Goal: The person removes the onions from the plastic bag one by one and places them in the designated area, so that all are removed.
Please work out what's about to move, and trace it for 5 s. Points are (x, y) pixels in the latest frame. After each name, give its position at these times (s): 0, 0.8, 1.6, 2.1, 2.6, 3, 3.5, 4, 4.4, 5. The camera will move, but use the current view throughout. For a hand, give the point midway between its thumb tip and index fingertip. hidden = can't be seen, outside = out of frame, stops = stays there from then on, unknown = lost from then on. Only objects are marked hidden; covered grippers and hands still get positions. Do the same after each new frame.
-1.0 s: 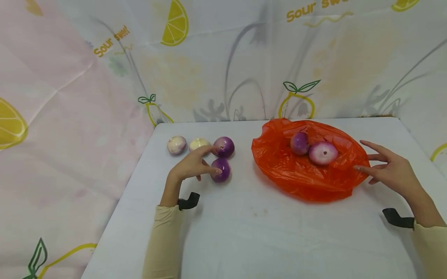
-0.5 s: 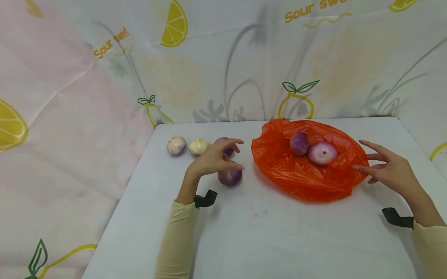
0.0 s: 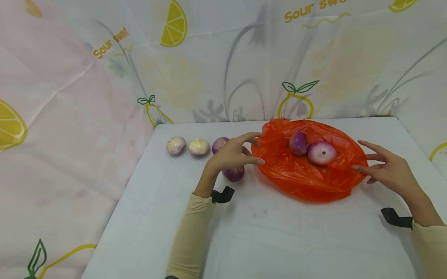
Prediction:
purple onion: (299, 143) (299, 143) (299, 143) (299, 142) (299, 142) (299, 142) (298, 142) (295, 141) (289, 139) (274, 137)
left hand: (260, 150) (290, 142) (299, 137) (298, 137) (297, 140) (297, 140) (296, 140) (293, 141) (285, 138) (269, 137)

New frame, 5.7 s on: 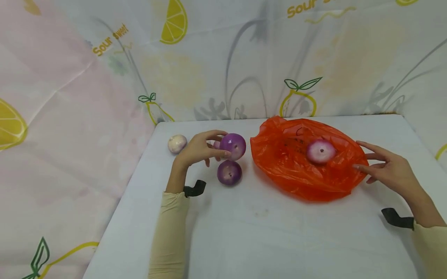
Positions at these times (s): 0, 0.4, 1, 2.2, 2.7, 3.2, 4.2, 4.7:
purple onion: (233, 146) (206, 157) (197, 165) stops
left hand: (225, 146) (199, 156) (190, 163) (227, 149) (257, 146) (282, 145) (304, 145) (308, 149)

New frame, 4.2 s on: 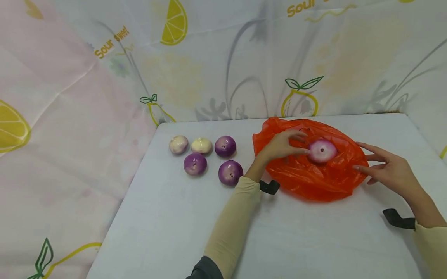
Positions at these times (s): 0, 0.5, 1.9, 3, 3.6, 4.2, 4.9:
pale pink-white onion: (322, 151) (322, 151) (319, 150) (289, 147) (248, 145) (198, 144) (171, 153)
left hand: (305, 145) (309, 149) (314, 147) (282, 144) (240, 144) (189, 142) (162, 152)

